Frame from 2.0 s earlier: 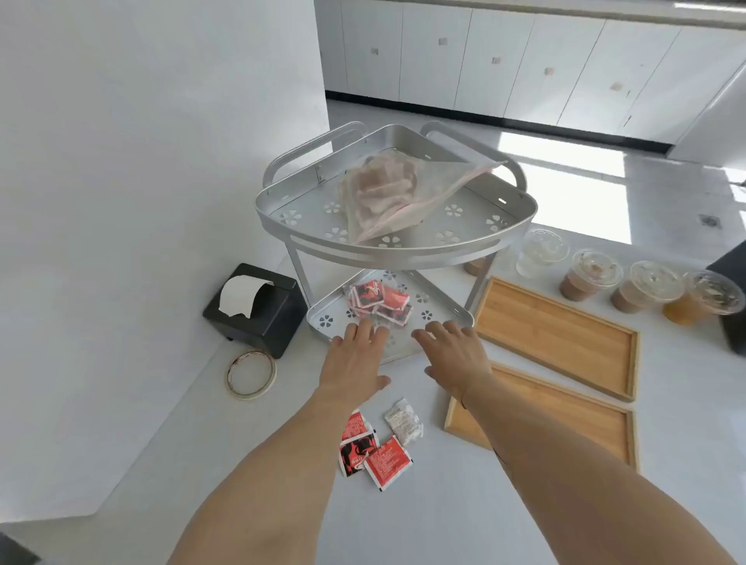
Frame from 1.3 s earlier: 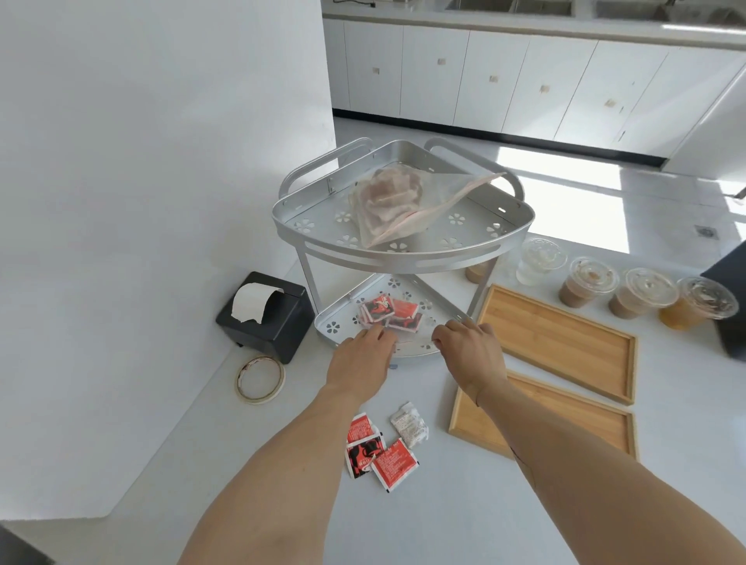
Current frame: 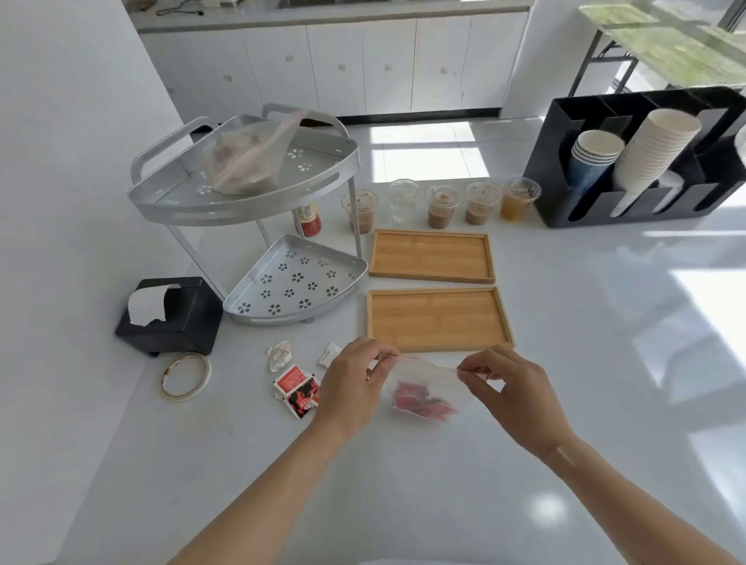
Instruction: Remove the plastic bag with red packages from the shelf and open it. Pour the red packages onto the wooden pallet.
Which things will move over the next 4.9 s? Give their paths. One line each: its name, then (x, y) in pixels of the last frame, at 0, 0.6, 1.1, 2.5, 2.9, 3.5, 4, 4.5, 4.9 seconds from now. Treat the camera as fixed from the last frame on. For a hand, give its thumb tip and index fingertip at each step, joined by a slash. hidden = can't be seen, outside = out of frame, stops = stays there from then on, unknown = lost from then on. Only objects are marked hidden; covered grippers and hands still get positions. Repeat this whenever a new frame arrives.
clear zip bag for red packets: (422, 389) (397, 411) (397, 414) (410, 432) (409, 420) (421, 402) (428, 417) (446, 345) (473, 321)
bunch of red packets: (422, 402) hidden hidden (407, 409) (413, 422) (409, 400) (423, 434) (430, 350) (446, 337)
left hand: (393, 357)/(400, 357) (403, 397)/(403, 409) (398, 405)/(403, 413) (404, 425)/(405, 439) (388, 412)/(380, 429) (384, 390)/(378, 408) (419, 396)/(423, 408) (404, 383)/(398, 350) (407, 340)/(416, 342)
right hand: (465, 378)/(463, 379) (419, 421)/(415, 412) (412, 431)/(410, 419) (417, 432)/(432, 442) (437, 414)/(457, 423) (467, 369)/(487, 389) (431, 348)/(450, 369) (456, 309)/(468, 324) (497, 271)/(501, 282)

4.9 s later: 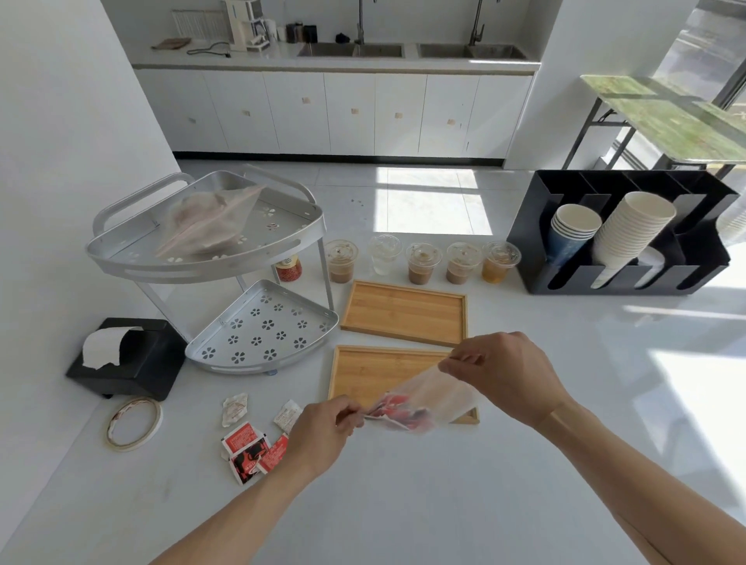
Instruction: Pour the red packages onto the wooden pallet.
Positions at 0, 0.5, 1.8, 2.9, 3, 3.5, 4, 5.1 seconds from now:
clear zip bag for red packets: (424, 401) (408, 306) (395, 263) (418, 264) (421, 276) (357, 400) (232, 539) outside
bunch of red packets: (400, 412) (360, 319) (401, 302) stops
left hand: (359, 412)/(367, 415) (348, 289)/(352, 294) (362, 212)/(373, 220) (370, 224)/(377, 228) (364, 241)/(369, 245) (280, 378)/(282, 379) (160, 496)/(165, 499) (141, 541)/(132, 533)
right hand: (445, 357)/(451, 367) (448, 298)/(448, 298) (415, 292)/(416, 295) (456, 275)/(459, 283) (463, 277)/(465, 285) (402, 355)/(404, 340) (296, 490)/(295, 482) (269, 517)/(281, 501)

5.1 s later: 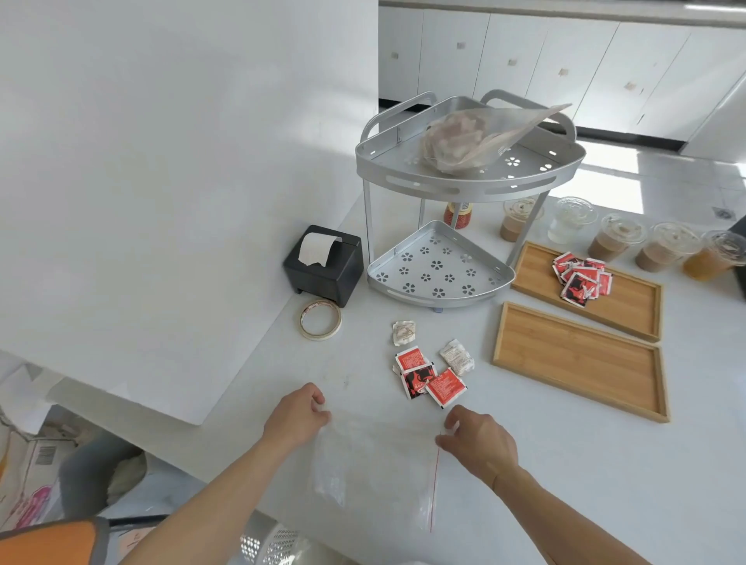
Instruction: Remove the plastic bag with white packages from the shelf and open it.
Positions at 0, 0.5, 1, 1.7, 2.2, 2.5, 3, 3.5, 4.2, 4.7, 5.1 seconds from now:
clear zip bag for white packets: (478, 139) (478, 139) (478, 139) (499, 127) (613, 67) (685, 150) (654, 377) (617, 443) (599, 452) (589, 453) (589, 465)
bunch of white packets: (455, 141) (455, 141) (455, 141) (469, 143) (569, 114) (635, 192) (628, 391) (598, 449) (587, 452) (580, 450) (578, 442)
left hand: (328, 413)/(322, 404) (350, 296)/(348, 289) (469, 153)/(450, 116) (469, 70)/(481, 87) outside (700, 55)/(730, 54) (640, 341)/(654, 345) (594, 398)/(600, 401) (617, 436)/(612, 452) (608, 445)/(600, 463) (606, 461)/(601, 472)
right hand: (438, 433)/(446, 424) (516, 291)/(522, 280) (572, 121)/(577, 73) (602, 76)/(585, 90) outside outside outside (695, 451)/(685, 447) (648, 477)/(625, 447) (622, 489)/(599, 459) (610, 484)/(603, 476)

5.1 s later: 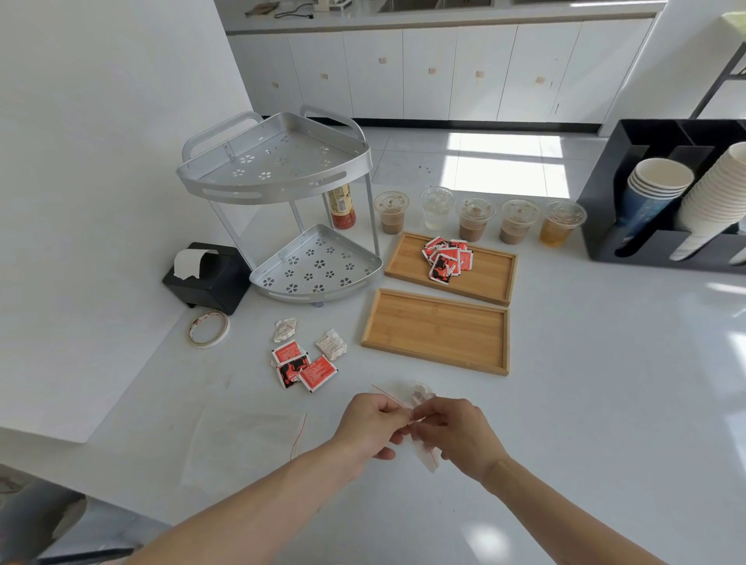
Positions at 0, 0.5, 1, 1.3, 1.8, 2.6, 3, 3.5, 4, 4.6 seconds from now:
clear zip bag for white packets: (415, 419) (413, 418) (413, 417) (413, 418) (412, 414) (412, 419) (413, 428) (421, 417) (423, 425) (438, 384)
bunch of white packets: (417, 402) (419, 399) (419, 397) (420, 397) (418, 394) (412, 396) (410, 444) (414, 421) (418, 431) (438, 384)
left hand: (411, 411)/(410, 421) (408, 413)/(407, 424) (406, 416)/(409, 422) (407, 420)/(409, 423) (417, 423)/(414, 425) (409, 421)/(409, 431) (413, 407)/(404, 422) (377, 389)/(365, 403) (416, 395)/(405, 411) (408, 414)/(402, 415)
right hand: (413, 430)/(409, 424) (399, 431)/(405, 422) (406, 428)/(409, 428) (409, 422)/(411, 430) (412, 408)/(415, 421) (413, 412)/(419, 430) (420, 402)/(430, 426) (477, 402)/(499, 417) (426, 360)/(437, 405) (444, 362)/(452, 376)

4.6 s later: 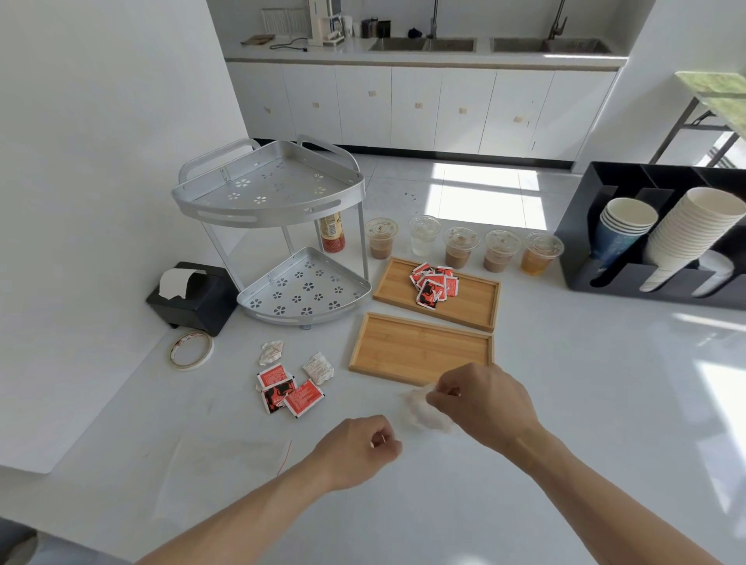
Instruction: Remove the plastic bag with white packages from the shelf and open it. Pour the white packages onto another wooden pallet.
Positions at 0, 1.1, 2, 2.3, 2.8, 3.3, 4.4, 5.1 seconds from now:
clear zip bag for white packets: (428, 410) (448, 380) (404, 316) (400, 319) (405, 310) (404, 305) (428, 294) (421, 305)
bunch of white packets: (428, 410) (436, 393) (372, 314) (386, 324) (406, 332) (411, 342) (411, 346) (413, 349)
left hand: (397, 441)/(391, 442) (393, 387)/(397, 395) (363, 273)/(360, 279) (376, 269)/(372, 275) (410, 259)/(398, 262) (428, 250)/(411, 253) (466, 238)/(447, 239) (465, 256)/(444, 258)
right hand: (434, 388)/(442, 402) (450, 338)/(457, 350) (440, 336)/(438, 341) (435, 345)/(434, 348) (431, 338)/(431, 343) (428, 332)/(430, 338) (444, 326)/(441, 334) (441, 338)/(442, 342)

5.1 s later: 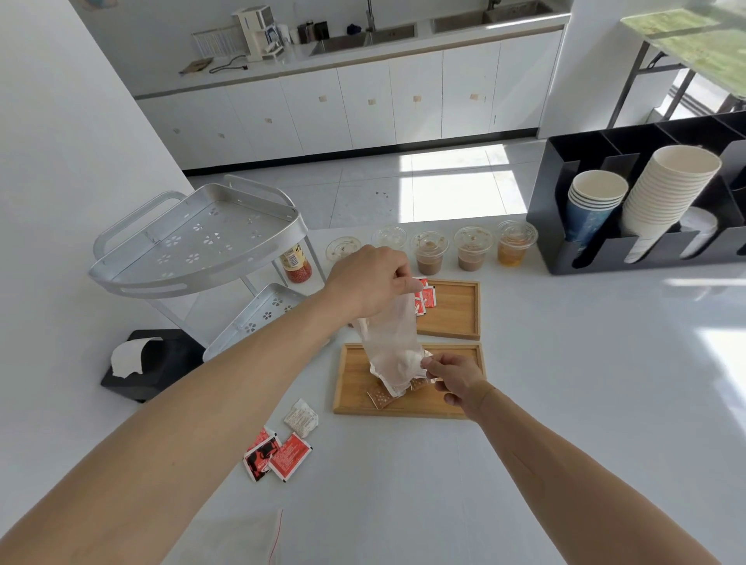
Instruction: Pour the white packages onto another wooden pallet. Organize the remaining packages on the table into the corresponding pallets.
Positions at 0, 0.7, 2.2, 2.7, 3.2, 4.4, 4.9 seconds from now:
clear zip bag for white packets: (390, 338) (381, 328) (207, 543) (196, 529) (169, 500) (181, 497) (181, 497)
left hand: (424, 281)/(402, 286) (416, 269)/(386, 273) (135, 479)/(138, 494) (129, 525)/(134, 508) (109, 496)/(115, 495) (183, 460)/(184, 449) (222, 442)/(229, 429)
right hand: (423, 364)/(424, 368) (415, 352)/(417, 360) (256, 503)/(266, 480) (232, 493)/(246, 462) (221, 493)/(216, 448) (307, 447)/(318, 434) (326, 428)/(337, 423)

